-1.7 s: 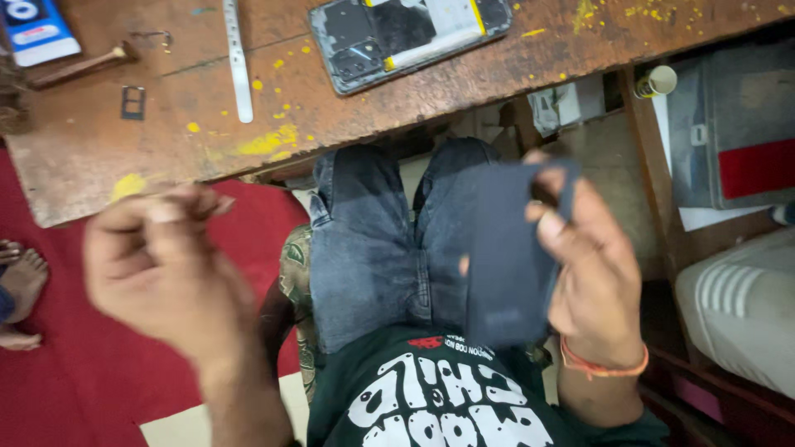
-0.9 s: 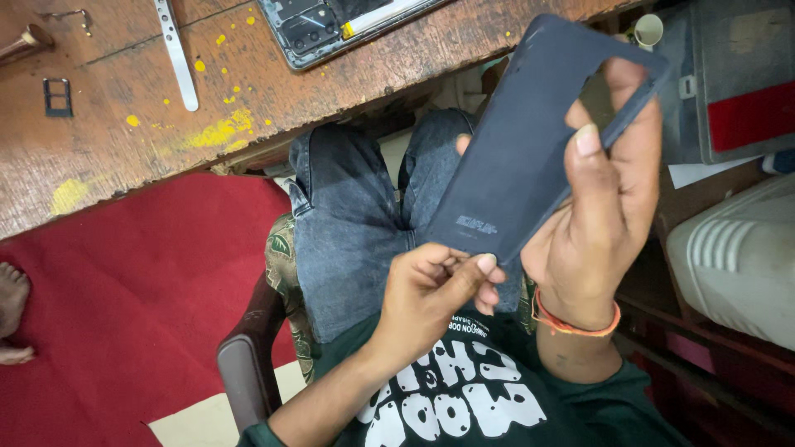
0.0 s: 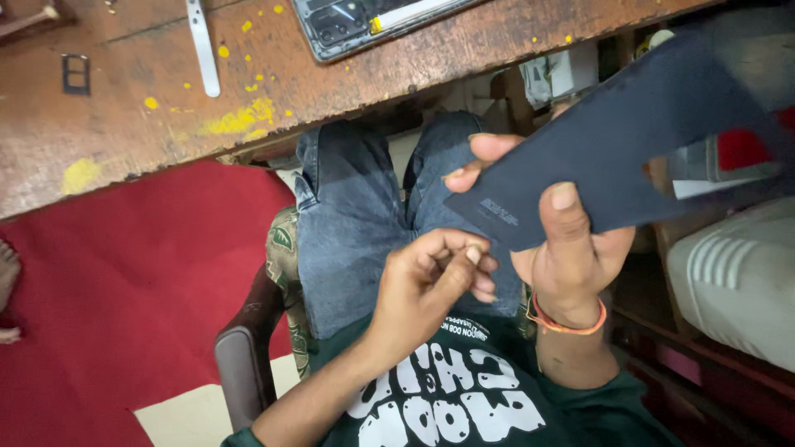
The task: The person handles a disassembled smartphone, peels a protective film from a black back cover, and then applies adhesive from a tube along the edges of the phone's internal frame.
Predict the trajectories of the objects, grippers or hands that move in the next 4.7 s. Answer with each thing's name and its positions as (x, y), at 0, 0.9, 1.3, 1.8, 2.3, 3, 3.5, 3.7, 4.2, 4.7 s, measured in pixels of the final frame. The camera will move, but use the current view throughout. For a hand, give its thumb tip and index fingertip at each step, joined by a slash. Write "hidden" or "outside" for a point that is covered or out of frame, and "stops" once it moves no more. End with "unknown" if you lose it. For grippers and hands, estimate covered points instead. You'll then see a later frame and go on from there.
black phone back cover: (621, 143) (602, 187) (621, 144) (570, 182) (523, 201) (524, 190) (548, 167) (556, 182) (549, 182) (521, 198)
left hand: (476, 255)/(487, 248) (462, 257)/(458, 255) (393, 223)/(387, 202) (436, 224)/(430, 212) (421, 241)/(417, 225) (396, 238)/(389, 226) (425, 241)/(424, 225) (425, 242)/(419, 229) (419, 245)/(409, 227) (417, 262)/(415, 233)
right hand: (568, 191)/(541, 143) (548, 208)/(549, 145) (595, 177)/(575, 124) (538, 204)/(525, 147) (489, 225)/(476, 174) (504, 210)/(488, 157) (531, 197)/(510, 143) (517, 217)/(503, 158) (511, 217)/(493, 158) (495, 217)/(472, 170)

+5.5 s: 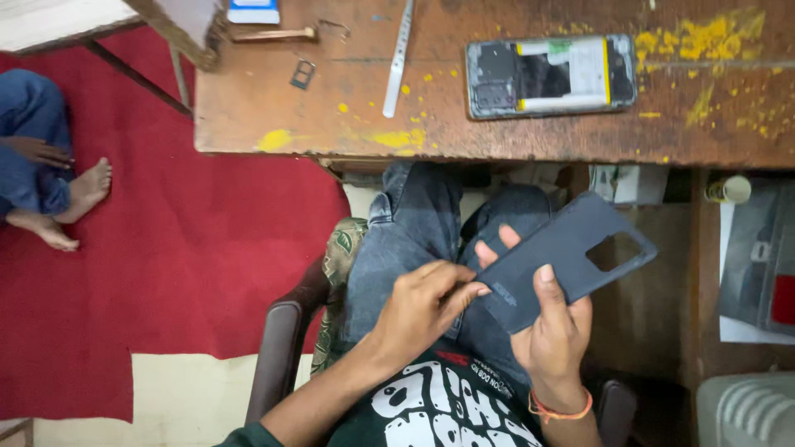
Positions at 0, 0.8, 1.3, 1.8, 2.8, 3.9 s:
black phone back cover: (565, 261) (614, 283) (784, 217) (716, 223) (736, 219) (733, 244)
left hand: (485, 291)/(472, 276) (492, 239)/(497, 238) (570, 208)/(563, 195) (536, 223)/(544, 226) (541, 230)/(539, 216) (535, 255)/(548, 211)
right hand: (548, 266)/(534, 232) (584, 265)/(610, 212) (751, 233)/(766, 169) (723, 230)/(693, 170) (711, 238)/(708, 174) (695, 254)/(683, 193)

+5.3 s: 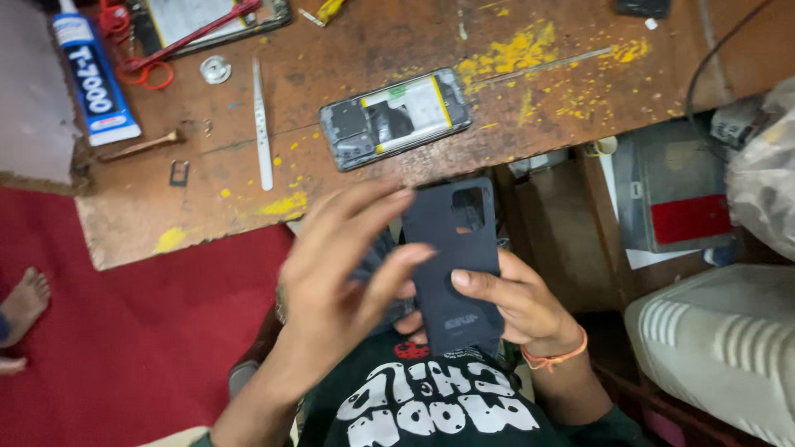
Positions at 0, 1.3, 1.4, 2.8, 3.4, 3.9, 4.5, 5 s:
black phone back cover: (452, 267) (442, 287) (447, 287) (459, 308) (459, 311) (448, 270) (447, 268) (450, 288)
left hand: (408, 260)/(390, 212) (419, 231)/(411, 215) (415, 232)/(409, 215) (435, 263)/(434, 251) (436, 268)/(434, 255) (439, 275)/(446, 244) (437, 275)/(443, 246) (428, 271)/(437, 245)
right hand: (463, 272)/(425, 255) (447, 248)/(461, 245) (456, 241)/(471, 239) (458, 267)/(456, 248) (457, 270)/(455, 251) (469, 244)/(462, 245) (471, 246)/(470, 256) (466, 246)/(460, 250)

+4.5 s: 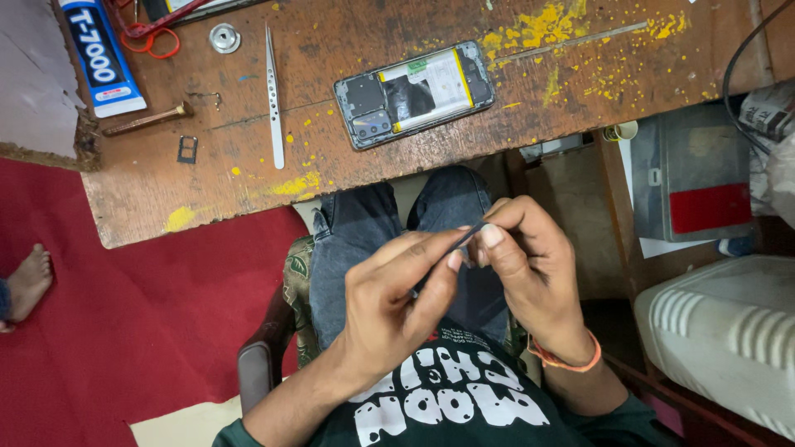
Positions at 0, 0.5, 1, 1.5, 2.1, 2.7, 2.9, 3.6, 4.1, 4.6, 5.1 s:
black phone back cover: (457, 255) (460, 275) (460, 272) (348, 286) (379, 11) (385, 20) stops
opened smartphone with exposed battery: (415, 94) (415, 94) (415, 94) (415, 94) (405, 107) (419, 108) (431, 113) (455, 135) (505, 273) (415, 323) (416, 320)
blue and white T-7000 glue tube: (98, 55) (98, 55) (98, 55) (98, 55) (98, 55) (73, 44) (71, 25) (164, 285) (330, 262) (348, 287) (363, 291)
small white tube cap: hidden hidden hidden hidden hidden hidden hidden (94, 144) (410, 253) (408, 279) (438, 280)
left hand: (453, 260)/(461, 230) (443, 255)/(454, 228) (449, 258)/(455, 230) (273, 252)/(278, 225) (300, 65)/(263, 14) (114, 73)/(69, 29) (119, 36)/(78, 12) (129, 369)/(129, 248) (295, 284)/(345, 247) (337, 290)/(365, 265) (373, 302)/(384, 267)
right hand: (488, 231)/(486, 242) (483, 231)/(475, 235) (483, 226)/(479, 225) (519, 197)/(526, 174) (409, 148)/(383, 68) (420, 149)/(410, 66) (421, 142)/(418, 93) (454, 116)/(437, 104) (521, 278)/(479, 220) (398, 305)/(394, 286) (464, 280)/(438, 276)

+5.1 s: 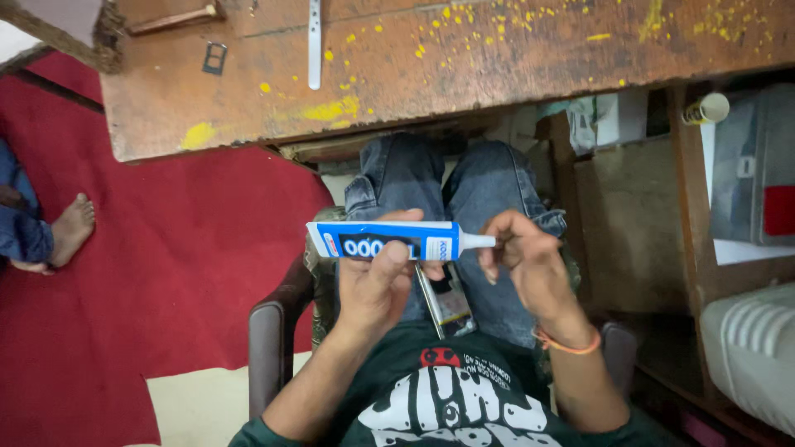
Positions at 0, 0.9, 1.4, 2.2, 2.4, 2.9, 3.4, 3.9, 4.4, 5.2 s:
blue and white T-7000 glue tube: (388, 241) (382, 251) (374, 251) (370, 237) (369, 233) (301, 241) (309, 234) (318, 237) (313, 232) (297, 265)
small white tube cap: (479, 241) (476, 251) (477, 249) (564, 206) (562, 207) (753, 6) outside outside outside outside
left hand: (399, 254)/(415, 217) (388, 251)/(413, 228) (376, 249)/(404, 225) (355, 227)/(399, 216) (349, 225)/(394, 217) (263, 243)/(313, 227) (273, 238)/(323, 226) (283, 240)/(331, 218) (277, 239)/(321, 218) (280, 283)/(315, 248)
right hand: (513, 244)/(477, 243) (473, 262)/(481, 245) (489, 252)/(497, 243) (572, 211)/(577, 205) (572, 208)/(571, 201) (747, 19)/(763, 10) outside outside (494, 231)/(493, 221) (425, 283)/(441, 262)

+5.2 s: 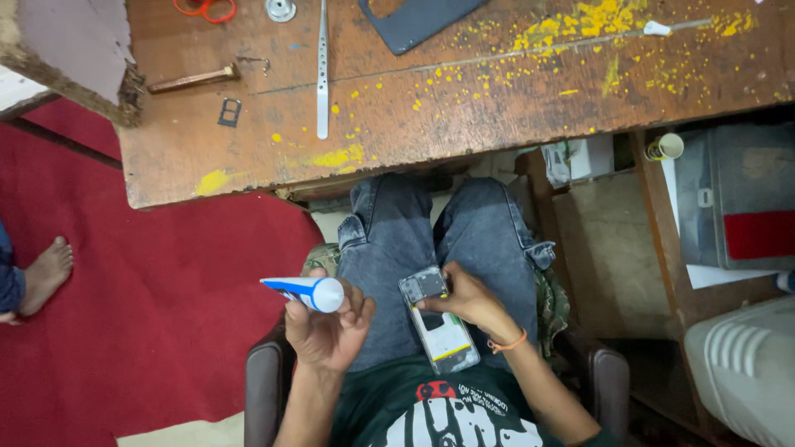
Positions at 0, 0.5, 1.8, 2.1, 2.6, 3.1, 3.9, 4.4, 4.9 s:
opened smartphone with exposed battery: (439, 320) (462, 281) (542, 315) (539, 318) (536, 317) stops
blue and white T-7000 glue tube: (306, 292) (335, 298) (483, 343) (476, 346) (478, 345) (481, 351) (472, 352) (476, 353) (487, 356)
left hand: (288, 310)/(322, 275) (323, 319)/(362, 282) (529, 334)/(493, 288) (521, 334)/(487, 292) (517, 329)/(489, 293) (518, 334)/(491, 301) (508, 330)/(482, 300) (512, 336)/(487, 302) (529, 341)/(497, 307)
right hand: (424, 307)/(438, 286) (499, 254)/(446, 251) (540, 332)/(509, 298) (537, 334)/(508, 294) (536, 335)/(508, 302) (533, 335)/(506, 301) (531, 334)/(500, 304) (530, 335)/(505, 301) (525, 337)/(500, 311)

